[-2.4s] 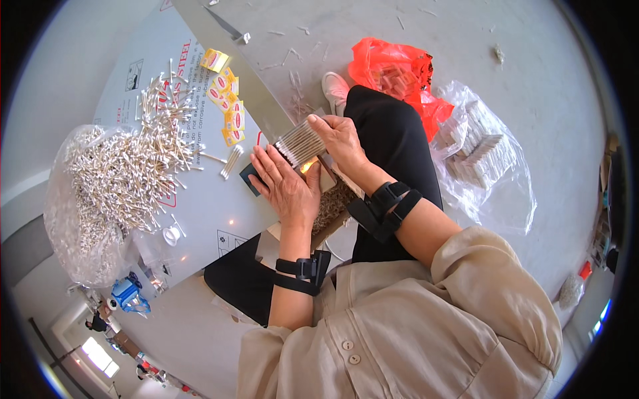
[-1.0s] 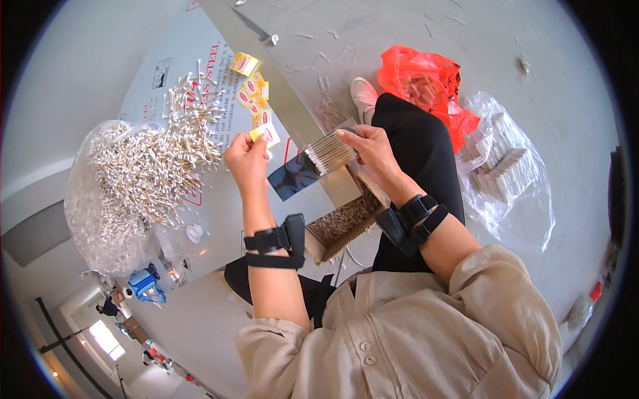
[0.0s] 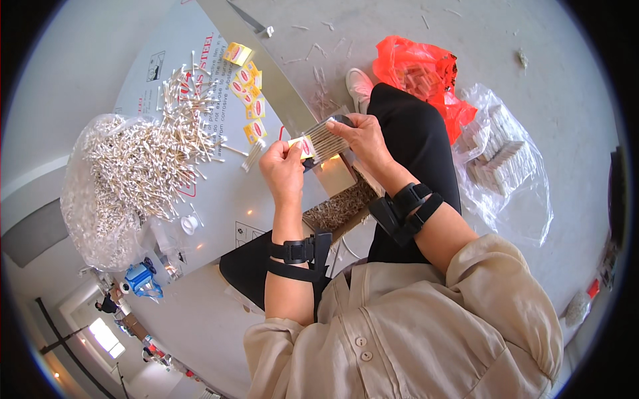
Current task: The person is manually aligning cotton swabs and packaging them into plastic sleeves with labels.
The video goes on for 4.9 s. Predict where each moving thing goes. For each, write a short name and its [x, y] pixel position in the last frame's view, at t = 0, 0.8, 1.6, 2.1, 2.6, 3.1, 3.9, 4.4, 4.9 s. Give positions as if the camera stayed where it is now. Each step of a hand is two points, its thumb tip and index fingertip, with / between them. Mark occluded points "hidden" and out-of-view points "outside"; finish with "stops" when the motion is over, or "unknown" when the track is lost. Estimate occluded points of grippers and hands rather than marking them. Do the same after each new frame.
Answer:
dark flat guide card: [309, 164] [267, 168] [279, 160] [278, 160] [276, 160] [277, 158] [295, 161] [273, 175] [263, 172]
yellow paper label: [302, 148] [318, 143] [321, 144] [319, 141] [320, 140] stops
small bunch of cotton swabs: [254, 155] [254, 155] [254, 155] [254, 155] [254, 155] [254, 155] [254, 155] [263, 149] [274, 184]
left hand: [298, 142]/[300, 152] [304, 149]/[305, 157] [305, 157]/[307, 166] [308, 154]/[312, 156] [306, 148]/[308, 149] [306, 149]/[311, 149] [290, 155]/[288, 152] [259, 161]/[255, 158] [250, 164]/[243, 156]
right hand: [328, 125]/[330, 132] [331, 118]/[331, 130] [332, 118]/[331, 131] [331, 118]/[330, 131] [331, 118]/[330, 131] [332, 118]/[330, 129] [334, 117]/[334, 128] [294, 165]/[291, 157] [292, 177]/[284, 175]

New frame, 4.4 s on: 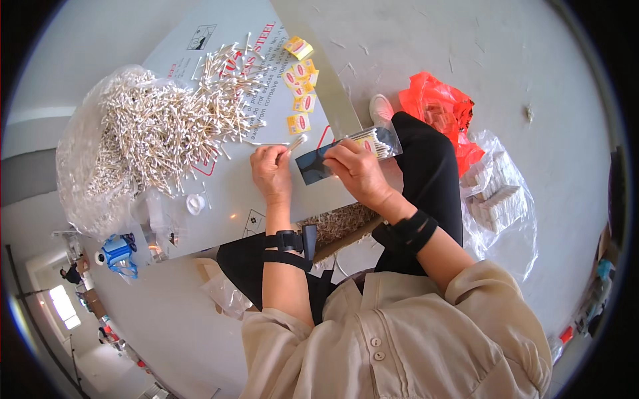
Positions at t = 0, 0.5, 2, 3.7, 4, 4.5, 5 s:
small bunch of cotton swabs: [296, 144] [302, 179] [304, 176] [300, 171] [307, 168] [294, 169] [294, 171]
left hand: [287, 155]/[285, 151] [279, 155]/[276, 146] [282, 147]/[280, 141] [288, 173]/[277, 156] [315, 175]/[287, 147] [262, 177]/[245, 161] [266, 176]/[257, 165]
right hand: [331, 164]/[331, 155] [320, 177]/[314, 172] [314, 181]/[314, 162] [319, 175]/[316, 164] [325, 169]/[320, 162] [323, 158]/[317, 146] [310, 152]/[306, 140]

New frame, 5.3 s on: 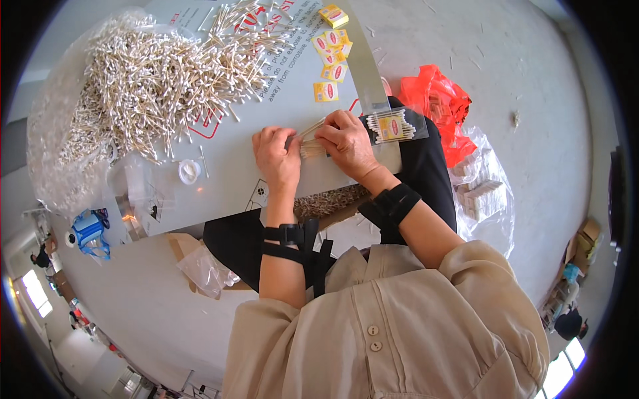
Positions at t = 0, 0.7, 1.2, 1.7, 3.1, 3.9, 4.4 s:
single cotton swab: hidden hidden [320, 152] [318, 174] [317, 190] [339, 182] [321, 178]
left hand: [292, 136]/[289, 131] [279, 147]/[279, 143] [281, 145]/[280, 143] [294, 173]/[296, 164] [317, 199]/[322, 186] [340, 186]/[344, 177] [322, 176]/[321, 175]
right hand: [323, 138]/[321, 133] [320, 130]/[319, 128] [320, 153]/[321, 151] [320, 171]/[319, 170] [320, 180]/[317, 179] [331, 176]/[325, 173] [332, 181]/[329, 180]

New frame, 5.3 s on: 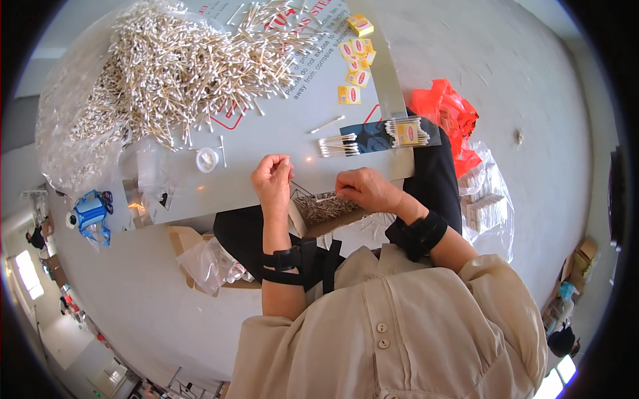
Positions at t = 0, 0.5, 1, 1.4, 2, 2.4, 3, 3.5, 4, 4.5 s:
single cotton swab: [329, 198] [331, 172] hidden hidden hidden hidden hidden hidden hidden hidden
left hand: [286, 157]/[288, 159] [287, 154]/[290, 155] [301, 143]/[299, 140] [340, 149]/[331, 117] [348, 162]/[323, 127] [306, 127]/[288, 108] [295, 129]/[293, 109] [282, 128]/[271, 122] [270, 129]/[266, 133] [278, 162]/[269, 163]
right hand: [340, 191]/[341, 189] [341, 181]/[336, 182] [349, 131]/[351, 131] [369, 138]/[368, 128] [358, 135]/[356, 118] [358, 116]/[353, 100] [355, 124]/[351, 109] [363, 127]/[362, 112] [356, 131]/[357, 127] [356, 133]/[358, 127]

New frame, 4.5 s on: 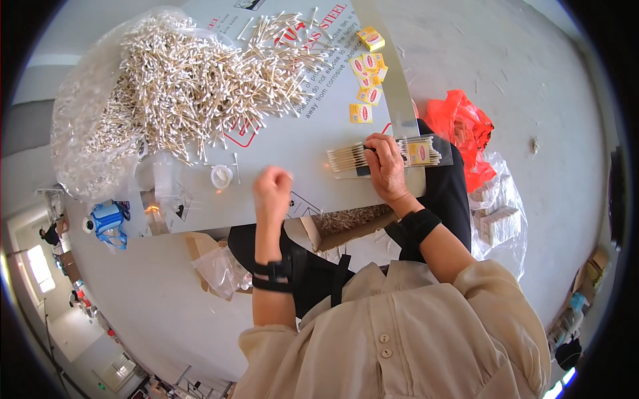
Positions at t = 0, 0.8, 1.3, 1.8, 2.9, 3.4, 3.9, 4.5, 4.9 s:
left hand: [292, 178]/[283, 179] [308, 150]/[304, 151] [343, 154]/[338, 151] [324, 135]/[322, 132] [327, 136]/[325, 135] [335, 160]/[336, 154] [336, 148]/[335, 145] [332, 140]/[332, 139] [349, 165]/[341, 138]

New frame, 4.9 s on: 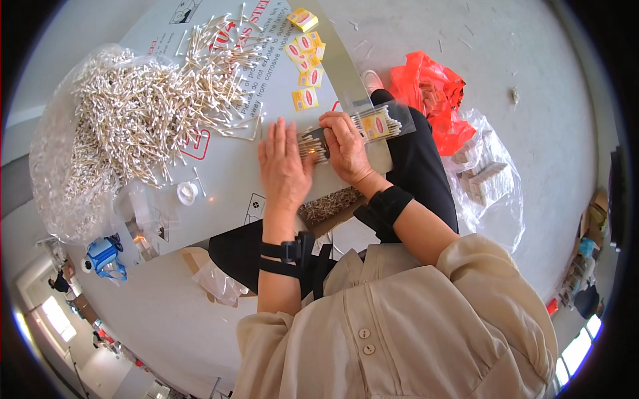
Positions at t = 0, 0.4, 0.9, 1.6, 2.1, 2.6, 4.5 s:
left hand: [307, 153]/[292, 128] [319, 152]/[294, 122] [271, 143]/[257, 123] [259, 153]/[253, 131] [260, 151]/[259, 126] [254, 152]/[259, 124] [309, 149]/[287, 127]
right hand: [326, 130]/[324, 124] [332, 131]/[331, 125] [320, 126]/[314, 109] [328, 124]/[324, 113] [322, 130]/[317, 114] [327, 128]/[317, 112] [327, 118]/[325, 115]

